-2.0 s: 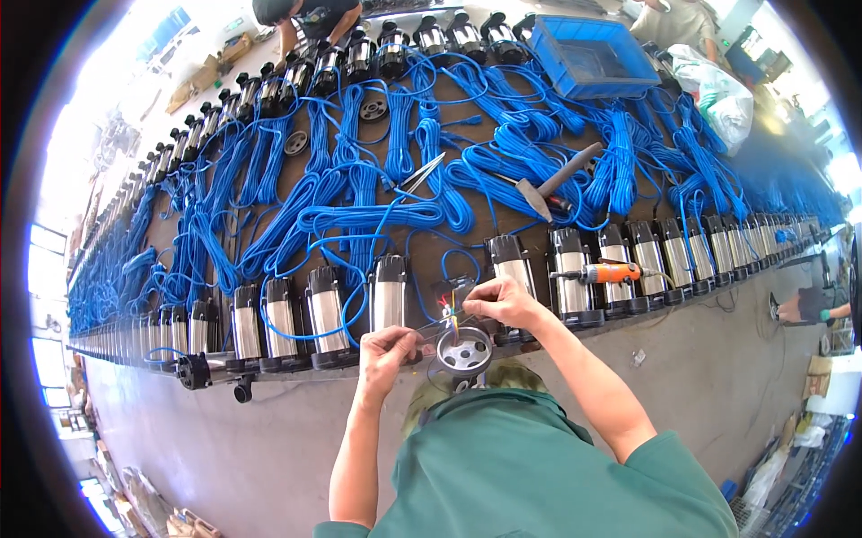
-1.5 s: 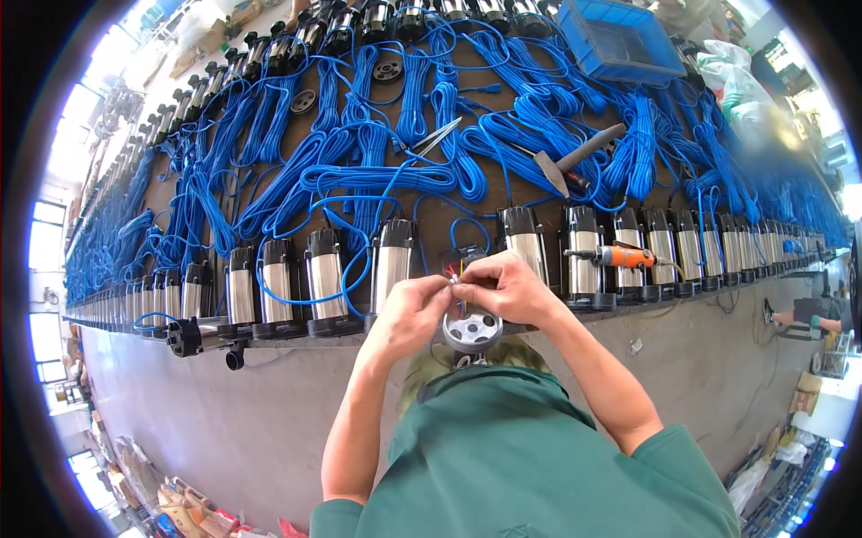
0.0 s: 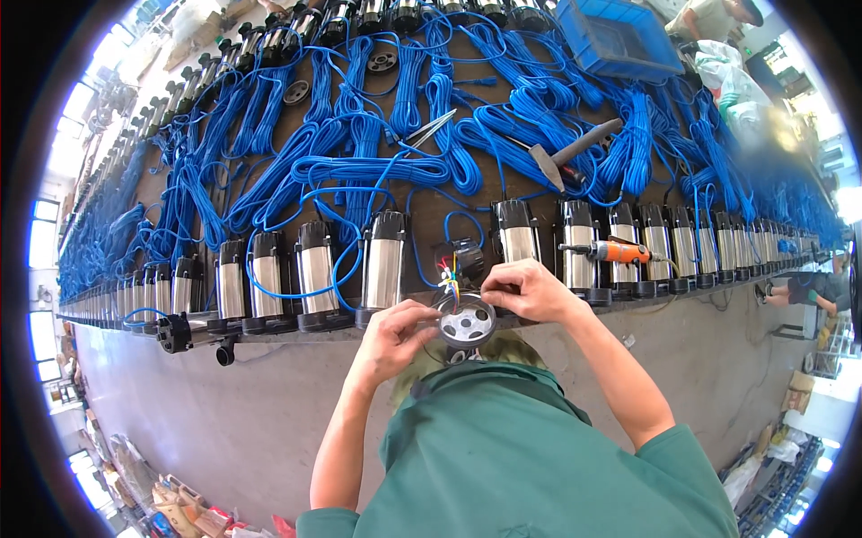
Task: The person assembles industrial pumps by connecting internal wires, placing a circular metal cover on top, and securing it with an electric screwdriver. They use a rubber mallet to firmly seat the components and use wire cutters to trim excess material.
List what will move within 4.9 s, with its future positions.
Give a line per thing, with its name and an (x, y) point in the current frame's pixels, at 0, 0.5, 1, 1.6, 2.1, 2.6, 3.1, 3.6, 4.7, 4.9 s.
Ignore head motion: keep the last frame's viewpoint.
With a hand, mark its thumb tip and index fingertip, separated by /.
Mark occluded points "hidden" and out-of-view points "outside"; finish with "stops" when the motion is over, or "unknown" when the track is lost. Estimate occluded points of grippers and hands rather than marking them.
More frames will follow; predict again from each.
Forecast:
round perforated metal cover: (467, 323) (468, 324) (467, 323) (469, 320) (469, 319) (470, 311) (477, 303) (438, 284) stops
steel pump motor body: hidden hidden hidden hidden hidden hidden (473, 331) (458, 320) stops
thin black rubber O-ring: (461, 309) (466, 318) (468, 321) (470, 327) (470, 333) hidden hidden hidden hidden hidden
left hand: (437, 331)/(435, 320) (464, 358)/(451, 333) (467, 362)/(456, 340) (460, 358)/(453, 341) (465, 355)/(450, 328) (463, 336)/(450, 323) (453, 309)/(446, 310) (400, 267)/(423, 268) (403, 265)/(426, 264) (419, 288)/(429, 269)
right hand: (484, 300)/(487, 295) (488, 313)/(491, 306) (494, 312)/(493, 303) (482, 363)/(487, 349) (496, 358)/(497, 349) (500, 335)/(501, 301) (488, 359)/(483, 353) (464, 336)/(476, 315) (445, 282)/(448, 273) (433, 260)/(434, 251)

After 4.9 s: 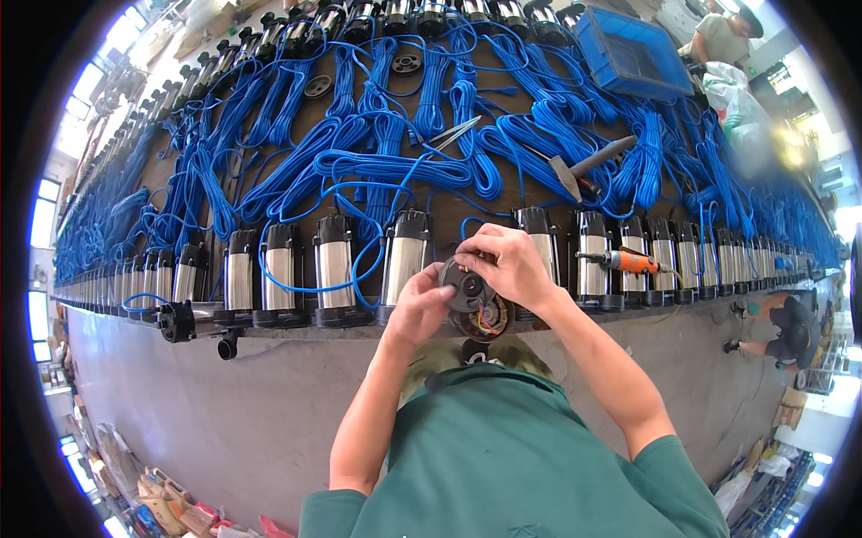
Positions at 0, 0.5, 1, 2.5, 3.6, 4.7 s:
round perforated metal cover: (466, 284) (467, 283) (468, 284) (480, 327) (488, 312) (487, 313)
black pump cap with blue cable: (482, 261) (482, 261) (482, 261) (482, 261) (459, 263) (446, 272)
left hand: (446, 287)/(454, 270) (456, 304)/(459, 272) (450, 303)/(458, 268) (481, 277)/(460, 291) (459, 306)/(458, 309) (426, 304)/(425, 312)
right hand: (463, 260)/(464, 251) (479, 252)/(475, 245) (493, 310)/(505, 305) (500, 320)/(516, 321) (500, 295)/(511, 287) (525, 285)/(532, 283)

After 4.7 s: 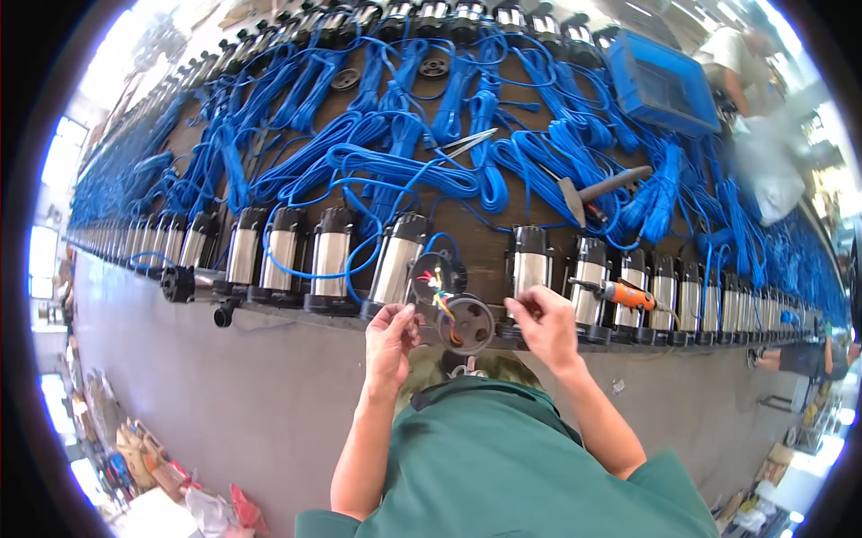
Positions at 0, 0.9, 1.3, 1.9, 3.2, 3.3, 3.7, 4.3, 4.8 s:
round perforated metal cover: (466, 325) (473, 321) (483, 328) (476, 334) (467, 332) (472, 323) (506, 311) (486, 323) (484, 316)
steel-headed hammer: (574, 200) (574, 200) (574, 200) (574, 200) (574, 200) (574, 200) (574, 200) (593, 195) (607, 193)
left hand: (409, 307)/(407, 315) (483, 340)/(449, 308) (491, 346)/(456, 311) (486, 355)/(458, 319) (482, 357)/(436, 319) (491, 361)/(437, 317) (501, 347)/(451, 311) (500, 343)/(439, 316) (482, 354)/(438, 324)
right hand: (508, 304)/(516, 302) (482, 275)/(481, 266) (483, 280)/(487, 263) (476, 282)/(475, 267) (460, 280)/(460, 272) (460, 273)/(458, 263) (491, 257)/(489, 246) (615, 196)/(611, 178) (615, 222)/(632, 225)

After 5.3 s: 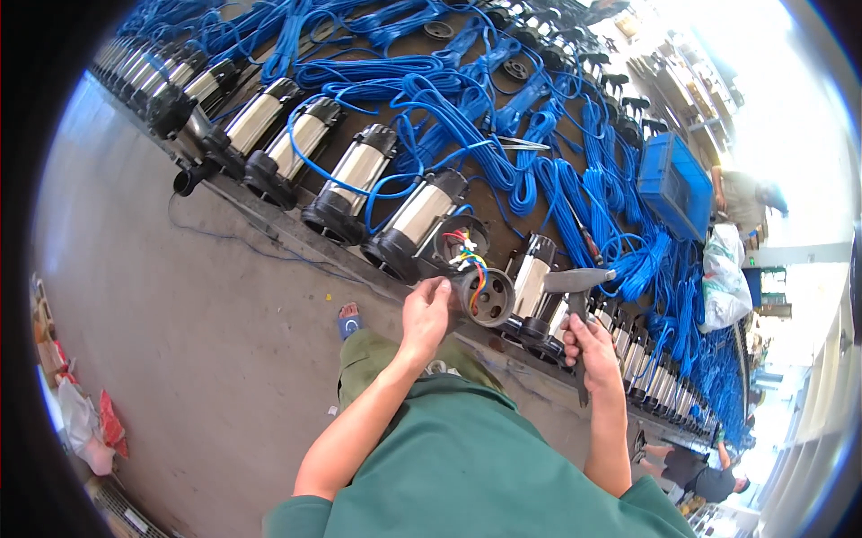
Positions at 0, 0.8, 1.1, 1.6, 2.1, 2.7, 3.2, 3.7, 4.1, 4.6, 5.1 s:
steel-headed hammer: (578, 281) (540, 295) (546, 293) (534, 299) (536, 305) (553, 298) (537, 297) (578, 234) (558, 232) (561, 236) (532, 304)
steel pump motor body: (459, 295) (465, 297) (470, 297) (469, 297) (477, 297) (471, 300) (465, 302) hidden hidden hidden hidden
left hand: (444, 281)/(448, 281) (493, 330)/(442, 282) (492, 338)/(452, 280) (477, 326)/(456, 270) (473, 321)/(456, 274) unknown
right hand: (574, 313)/(565, 328) (532, 334)/(532, 344) (540, 330)/(537, 340) (531, 338)/(529, 348) (531, 342)/(532, 352) (538, 337)/(538, 350) (534, 335)/(532, 348) (579, 262)/(593, 263) (561, 260)/(575, 260) (560, 270)/(565, 271) (530, 341)/(531, 350)

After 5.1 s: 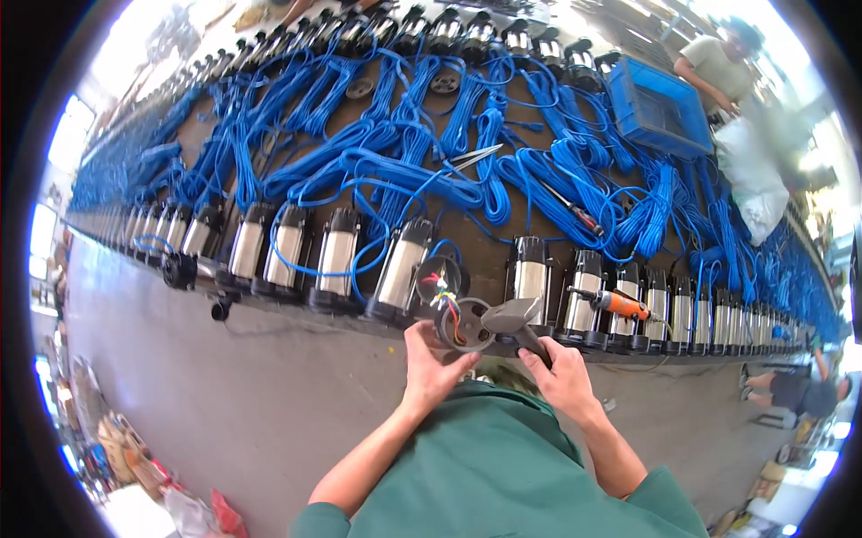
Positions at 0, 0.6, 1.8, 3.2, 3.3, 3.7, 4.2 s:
round perforated metal cover: (466, 325) (484, 320) (479, 327) (479, 327) hidden hidden hidden
black pump cap with blue cable: (440, 281) (440, 281) (440, 281) (500, 287) (490, 296) (489, 312) (487, 318)
steel-headed hammer: (512, 316) (503, 329) (516, 213) stops
left hand: (476, 356)/(432, 322) (491, 351)/(443, 316) (454, 308)/(440, 284) (484, 314)/(482, 301) (493, 327)/(481, 304) (485, 343)/(467, 310) (484, 338)/(475, 303)
right hand: (522, 351)/(532, 357) (508, 358)/(521, 359) (544, 236)/(555, 226) (507, 241)/(492, 251) (501, 248)/(489, 259) (515, 260)/(502, 271) (518, 273)/(509, 280)

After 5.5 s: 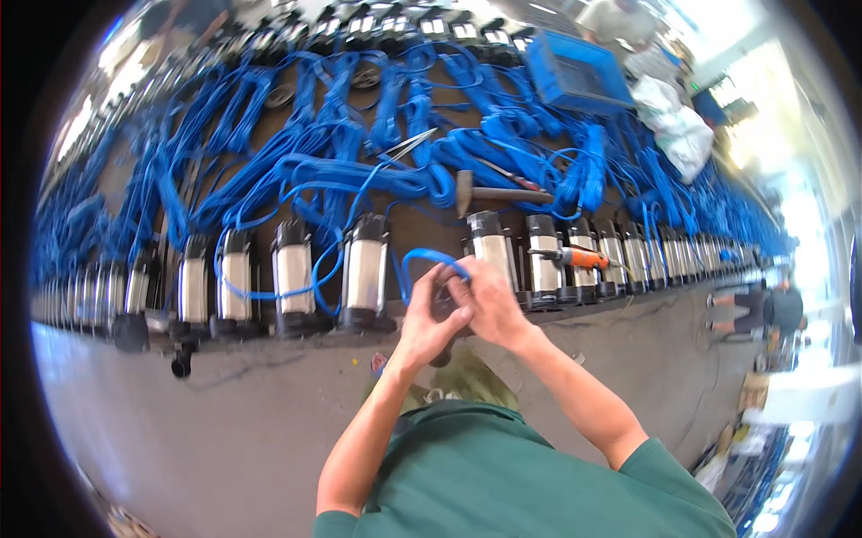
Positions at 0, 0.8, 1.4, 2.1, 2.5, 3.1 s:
black pump cap with blue cable: (447, 296) (445, 317) (444, 319) (446, 318) (444, 319) (456, 311)
steel-headed hammer: (465, 192) (477, 178) (529, 335) (510, 326) (507, 318) (476, 292)
left hand: (464, 308)/(440, 270) (454, 315)/(443, 283) (452, 318)/(441, 284) (451, 319)/(441, 283) (453, 319)/(438, 285) (481, 333)/(447, 279)
right hand: (454, 281)/(453, 272) (500, 205)/(515, 206) (533, 357)/(538, 350) (523, 349)/(534, 342) (520, 347)/(533, 340) (496, 336)/(510, 331)

